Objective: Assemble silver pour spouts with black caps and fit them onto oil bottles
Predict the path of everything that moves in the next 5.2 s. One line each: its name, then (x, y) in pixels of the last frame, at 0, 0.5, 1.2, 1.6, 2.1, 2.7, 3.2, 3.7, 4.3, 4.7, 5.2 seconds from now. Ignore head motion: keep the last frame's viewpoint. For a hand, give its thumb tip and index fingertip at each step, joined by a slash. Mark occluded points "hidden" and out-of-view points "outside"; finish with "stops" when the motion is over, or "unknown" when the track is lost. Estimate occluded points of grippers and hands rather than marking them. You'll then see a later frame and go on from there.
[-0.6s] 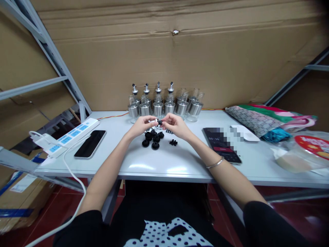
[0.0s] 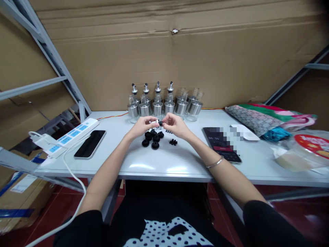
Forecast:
silver pour spout: (155, 123) (155, 124) (155, 124) (156, 124) (156, 123) (153, 124) (152, 125) (152, 124) (150, 117) (143, 120) (145, 122)
left hand: (160, 125)/(159, 122) (159, 123)/(159, 124) (159, 123)/(158, 124) (161, 129)/(161, 124) (161, 130)/(161, 120) (158, 128)/(157, 121) (156, 127)/(155, 125) (156, 126)/(155, 125) (154, 119)/(154, 116) (147, 122)/(145, 114) (149, 123)/(149, 118)
right hand: (161, 126)/(164, 124) (162, 125)/(164, 124) (162, 125)/(163, 123) (160, 122)/(164, 123) (159, 122)/(163, 128) (158, 126)/(158, 124) (157, 127)/(156, 124) (159, 125)/(158, 127) (165, 121)/(164, 119) (164, 121)/(161, 117) (161, 129)/(159, 128)

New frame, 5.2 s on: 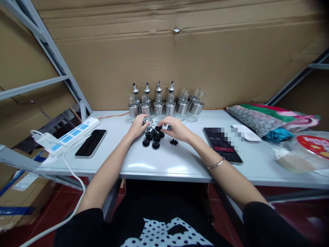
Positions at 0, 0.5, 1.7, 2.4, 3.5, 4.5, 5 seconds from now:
black round stopper cap: (159, 128) (162, 141) (163, 141) hidden (161, 142) stops
glass oil bottle with steel sleeve: (171, 98) (171, 98) (171, 98) (171, 98) (170, 99) (158, 108) (157, 110)
silver pour spout: (172, 88) (172, 88) (172, 88) (172, 88) (171, 87) (162, 82) (168, 93)
black round stopper cap: (171, 91) (171, 91) (171, 91) (171, 91) (171, 91) (162, 91) hidden
slim black spout lever: hidden hidden hidden hidden hidden (164, 73) (172, 86)
left hand: (149, 122)/(149, 118) (149, 123)/(149, 119) (149, 123)/(150, 120) (149, 124)/(150, 120) (151, 120)/(151, 113) (169, 120)/(159, 107) (160, 118)/(153, 105)
right hand: (162, 129)/(160, 128) (167, 142)/(162, 140) (168, 143)/(165, 140) (145, 154)/(144, 132) (173, 81)/(170, 82) (155, 89)/(162, 76) (164, 96)/(169, 79)

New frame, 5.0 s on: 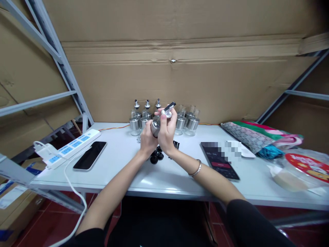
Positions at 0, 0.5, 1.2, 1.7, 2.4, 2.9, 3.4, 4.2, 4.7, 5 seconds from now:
glass oil bottle with steel sleeve: (157, 126) (159, 128) (162, 129) (164, 130) (174, 123) (170, 119) (169, 118) (169, 114) stops
silver pour spout: (167, 112) (167, 109) (168, 105) (168, 105) (181, 101) (172, 104) (169, 101) (177, 104) (188, 102) (190, 98)
black round stopper cap: hidden hidden (168, 110) (171, 108) (179, 105) (171, 107) (170, 106) (177, 107) (184, 103) (187, 101)
slim black spout lever: (170, 106) (169, 103) (166, 101) (164, 101) (180, 97) hidden hidden hidden hidden hidden
left hand: (159, 132)/(153, 120) (165, 137)/(157, 122) (166, 138)/(159, 123) (167, 139)/(161, 122) (125, 123)/(122, 120) (132, 125)/(130, 122) stops
right hand: (163, 114)/(168, 100) (164, 110)/(162, 103) (173, 97)/(163, 110) (173, 93)/(163, 109) (182, 96)/(177, 105) (172, 98)/(170, 107) (164, 104)/(167, 104) (173, 105)/(178, 106) (184, 102)/(188, 105) (186, 95)/(187, 100)

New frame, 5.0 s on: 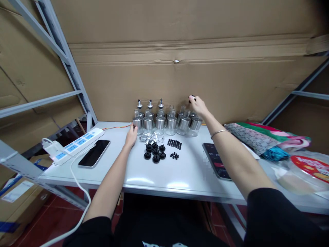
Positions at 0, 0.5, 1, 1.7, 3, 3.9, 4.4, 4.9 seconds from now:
silver pour spout: (192, 99) (177, 116) (164, 133) (162, 138) (159, 136) stops
slim black spout lever: hidden (177, 112) (171, 121) (164, 134) (174, 129) (181, 143) stops
left hand: (136, 127)/(134, 122) (142, 124)/(141, 117) (166, 138)/(167, 130) (166, 141)/(168, 137) (160, 137)/(156, 141) stops
right hand: (189, 95)/(190, 101) (174, 117)/(173, 120) (164, 132)/(166, 134) (163, 138)/(166, 134) (171, 132)/(171, 134) (182, 142)/(179, 142) stops

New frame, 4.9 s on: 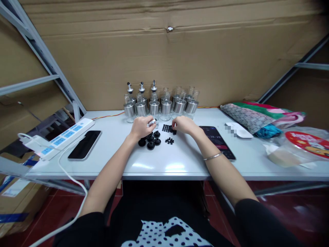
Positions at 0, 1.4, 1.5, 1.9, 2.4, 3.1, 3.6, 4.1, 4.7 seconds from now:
small black spout plug: (156, 120) (157, 121) (157, 121) (158, 121) (158, 121) (158, 119) (160, 120) (164, 127) (169, 135)
left hand: (153, 123)/(150, 127) (154, 124)/(150, 128) (154, 124)/(150, 128) (155, 124)/(152, 129) (160, 123)/(158, 122) (160, 122)/(157, 124) (158, 121)/(159, 121) stops
right hand: (175, 128)/(173, 128) (177, 127)/(174, 124) (175, 126)/(173, 124) (160, 118)/(159, 123) (157, 118)/(161, 125) (159, 117)/(161, 125) (160, 119)/(162, 122) (164, 129)/(168, 132) (168, 135)/(172, 138)

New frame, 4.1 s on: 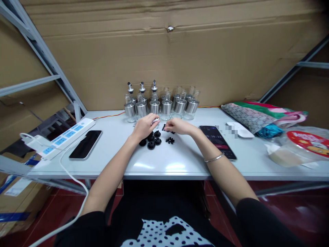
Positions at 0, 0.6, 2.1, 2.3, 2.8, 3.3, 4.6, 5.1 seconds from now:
small black spout plug: (165, 126) (170, 135) (168, 140) (168, 140) (168, 142) (168, 142) hidden hidden
left hand: (159, 121)/(159, 120) (158, 121)/(159, 120) (158, 120)/(159, 120) (158, 121)/(158, 120) (158, 121)/(159, 120) (158, 122)/(159, 121) (154, 115)/(153, 115) (160, 120)/(154, 111)
right hand: (165, 129)/(169, 132) (169, 135)/(173, 137) (167, 139)/(170, 140) (166, 139)/(173, 139) (166, 140)/(169, 140) (167, 140)/(169, 141) (155, 124)/(156, 124) (159, 118)/(158, 113)

